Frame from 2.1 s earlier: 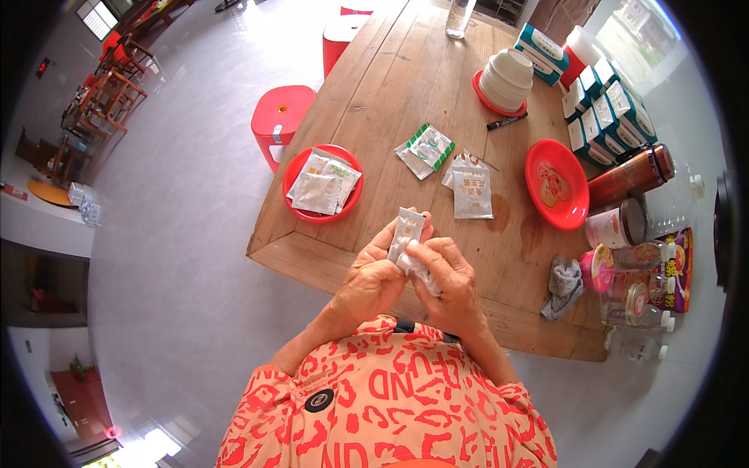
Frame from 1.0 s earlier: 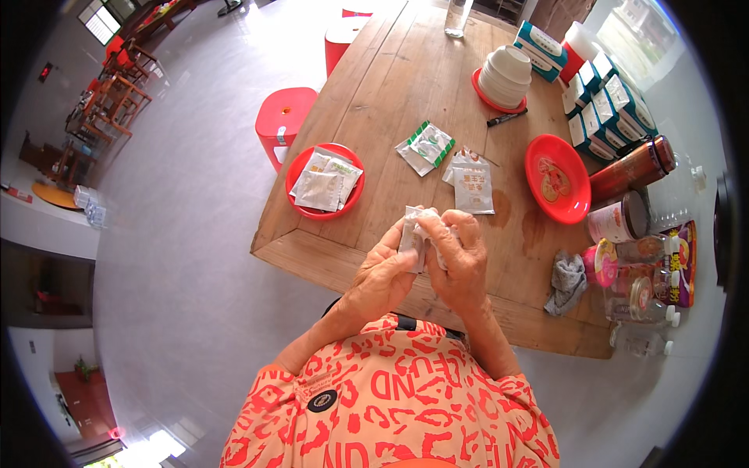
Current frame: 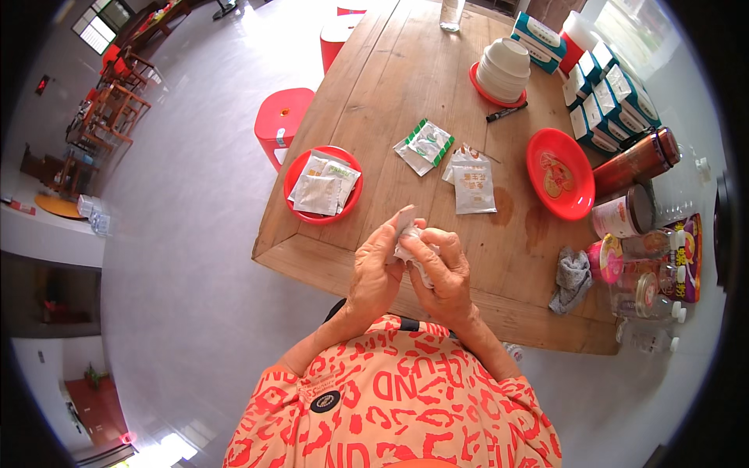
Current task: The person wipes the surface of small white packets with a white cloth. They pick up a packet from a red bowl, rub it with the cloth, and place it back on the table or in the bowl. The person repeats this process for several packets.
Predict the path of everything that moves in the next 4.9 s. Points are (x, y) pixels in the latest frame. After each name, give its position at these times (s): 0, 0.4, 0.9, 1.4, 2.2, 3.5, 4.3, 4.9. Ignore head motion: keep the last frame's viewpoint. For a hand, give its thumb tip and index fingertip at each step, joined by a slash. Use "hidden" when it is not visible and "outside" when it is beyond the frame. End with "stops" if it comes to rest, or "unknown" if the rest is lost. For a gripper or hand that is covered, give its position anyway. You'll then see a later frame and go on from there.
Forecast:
crumpled white cloth: (411, 248) (414, 232) (410, 226) (423, 226) (419, 228) (403, 264) (430, 232) (427, 249)
small silvery white packet: (404, 226) (402, 245) (405, 252) (407, 249) (408, 253) (406, 238) (405, 243) (413, 248)
left hand: (392, 227)/(405, 209) (389, 233)/(413, 222) (383, 232)/(412, 222) (399, 236)/(416, 223) (391, 236)/(414, 225) (381, 225)/(419, 222) (396, 235)/(411, 222) (407, 250)/(420, 229)
right hand: (412, 263)/(406, 240) (416, 249)/(414, 222) (412, 240)/(411, 214) (423, 241)/(426, 211) (421, 242)/(422, 212) (407, 278)/(398, 257) (429, 243)/(433, 216) (426, 260)/(430, 231)

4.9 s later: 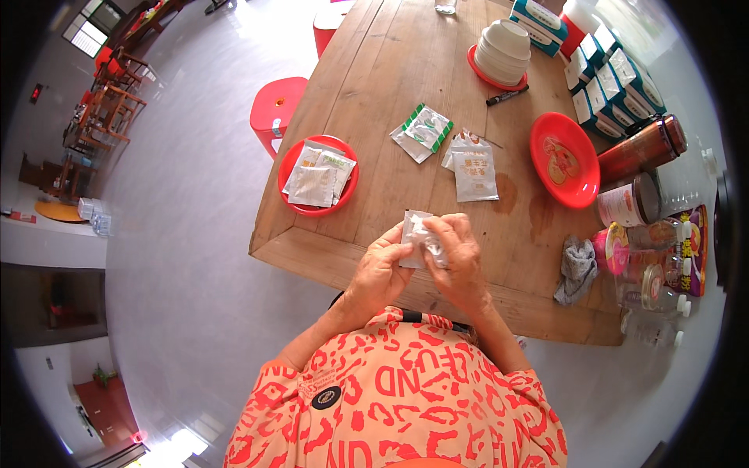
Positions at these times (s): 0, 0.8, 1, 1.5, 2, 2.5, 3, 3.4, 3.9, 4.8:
crumpled white cloth: (428, 240) (436, 221) (412, 234) (427, 232) (409, 253) (422, 240) (424, 238) (414, 231) (437, 227) (414, 252)
small silvery white packet: (413, 239) (412, 239) (409, 244) (411, 244) (417, 225) (412, 228) (410, 238) (405, 249) (410, 236) (378, 212)
left hand: (408, 240)/(421, 219) (407, 239)/(422, 217) (391, 227)/(416, 217) (385, 222)/(417, 217) (387, 222)/(420, 218) (402, 224)/(422, 212) (390, 225)/(418, 217) (386, 225)/(411, 216) (388, 220)/(417, 215) (371, 206)/(367, 187)
right hand: (427, 252)/(431, 221) (435, 230)/(436, 206) (414, 249)/(415, 228) (421, 248)/(421, 219) (413, 265)/(405, 241) (421, 257)/(422, 226) (422, 252)/(423, 221) (414, 249)/(413, 220) (433, 243)/(436, 212) (416, 264)/(411, 239)

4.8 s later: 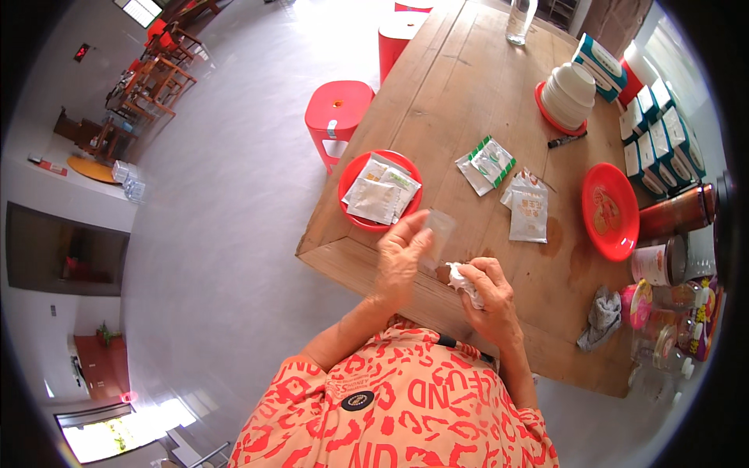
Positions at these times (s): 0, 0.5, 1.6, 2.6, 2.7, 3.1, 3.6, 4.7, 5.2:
crumpled white cloth: (462, 282) (459, 284) (488, 266) (459, 275) (461, 274) (463, 279) (459, 269) (464, 260) (455, 275)
small silvery white packet: (435, 238) (353, 166) stops
small silvery white packet: (473, 177) (473, 177) (473, 185) (450, 257) (449, 260) (457, 259) (472, 247) (452, 271) (478, 260)
left hand: (429, 231)/(427, 211) (346, 164)/(342, 160) (471, 186)/(452, 161) (452, 266)/(460, 259) (451, 268)/(462, 262) (454, 268)/(466, 252) (458, 267)/(471, 246) (443, 254)/(469, 247) (433, 261)/(461, 254)
right hand: (461, 294)/(463, 269) (459, 293)/(459, 272) (486, 278)/(494, 253) (456, 287)/(464, 263) (459, 288)/(468, 264) (463, 290)/(469, 265) (464, 278)/(469, 255) (465, 276)/(470, 254) (451, 289)/(459, 270)

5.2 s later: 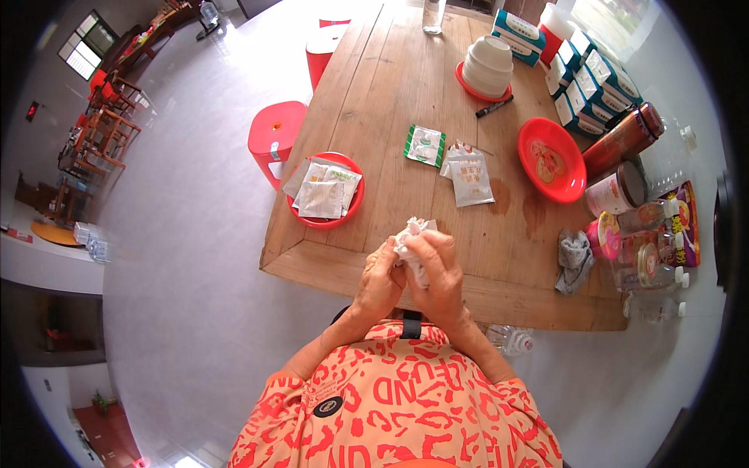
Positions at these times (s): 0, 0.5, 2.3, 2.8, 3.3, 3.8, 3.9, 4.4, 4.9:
crumpled white cloth: (410, 246) (396, 260) (403, 253) (422, 241) (400, 249) (443, 253) (441, 257) (420, 259) (410, 251)
small silvery white packet: (428, 228) (418, 232) (407, 235) (402, 247) (405, 247) (407, 246) (405, 244) (398, 242) (397, 253)
left hand: (387, 240)/(413, 229) (379, 237)/(409, 226) (388, 246)/(405, 233) (386, 245)/(410, 236) (385, 248)/(410, 239) (397, 251)/(411, 234) (395, 248)/(410, 232) (385, 243)/(396, 235) (385, 241)/(407, 232)
right hand: (410, 261)/(411, 238) (396, 277)/(393, 255) (408, 264)/(405, 241) (418, 257)/(419, 232) (404, 262)/(402, 240) (442, 240)/(443, 224) (442, 240)/(440, 229) (413, 265)/(417, 246) (411, 261)/(411, 239)

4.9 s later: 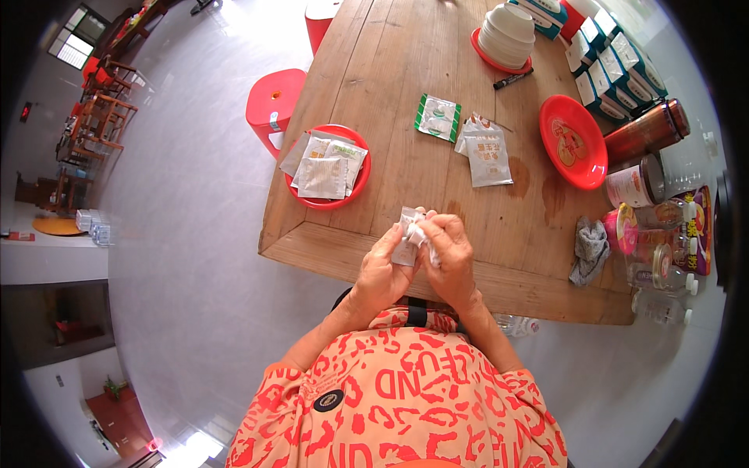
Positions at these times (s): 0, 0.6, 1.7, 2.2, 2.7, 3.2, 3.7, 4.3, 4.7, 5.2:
crumpled white cloth: (420, 236) (406, 241) (425, 253) (433, 229) (442, 232) (410, 239) (409, 248) (412, 234) (398, 271) (414, 249)
small silvery white packet: (406, 236) (401, 257) (408, 244) (414, 254) (413, 253) (407, 257) (401, 258) (402, 251) (407, 240) (405, 230)
left hand: (393, 224)/(417, 214) (387, 224)/(422, 218) (409, 272)/(420, 223) (413, 278)/(429, 232) (413, 269)/(426, 229) (410, 273)/(423, 236) (395, 243)/(418, 223) (382, 226)/(414, 221) (377, 219)/(424, 220) (398, 225)/(415, 212)
right hand: (421, 246)/(422, 224) (409, 250)/(404, 230) (422, 257)/(418, 237) (431, 237)/(431, 218) (439, 242)/(441, 222) (421, 249)/(414, 230) (413, 262)/(410, 242) (415, 249)/(411, 228) (405, 286)/(393, 276) (419, 263)/(415, 244)

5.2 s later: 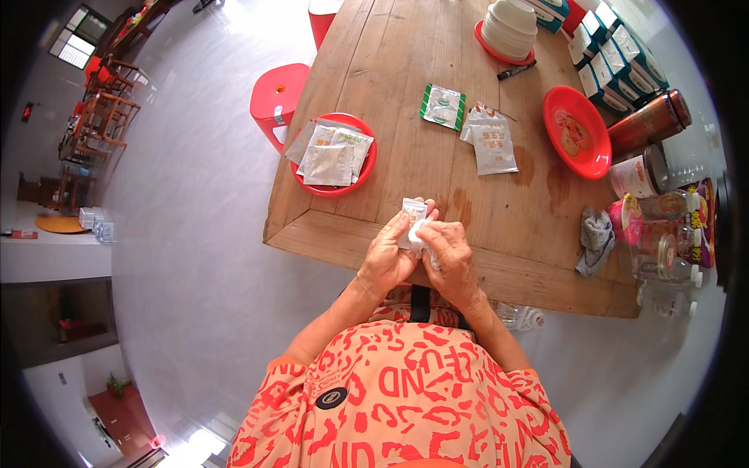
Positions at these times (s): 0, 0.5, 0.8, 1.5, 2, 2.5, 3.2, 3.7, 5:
crumpled white cloth: (420, 236) (409, 237) (404, 224) (406, 242) (422, 211) (442, 259) (463, 227) (427, 221) (448, 224)
small silvery white packet: (411, 219) (417, 212) (405, 238) (421, 213) (412, 232) (418, 224) (439, 216) hidden (434, 219)
left hand: (404, 213)/(421, 201) (387, 205)/(429, 206) (381, 205)/(426, 203) (379, 202)/(433, 205) (392, 207)/(419, 205) (419, 222)/(427, 205) (437, 228)/(437, 229) (430, 224)/(427, 231) (421, 218)/(425, 224)
right hand: (425, 251)/(421, 232) (415, 246)/(410, 231) (411, 231)/(405, 216) (411, 249)/(406, 233) (424, 217)/(422, 199) (444, 255)/(440, 240) (464, 213)/(463, 203) (434, 224)/(429, 212) (451, 229)/(447, 217)

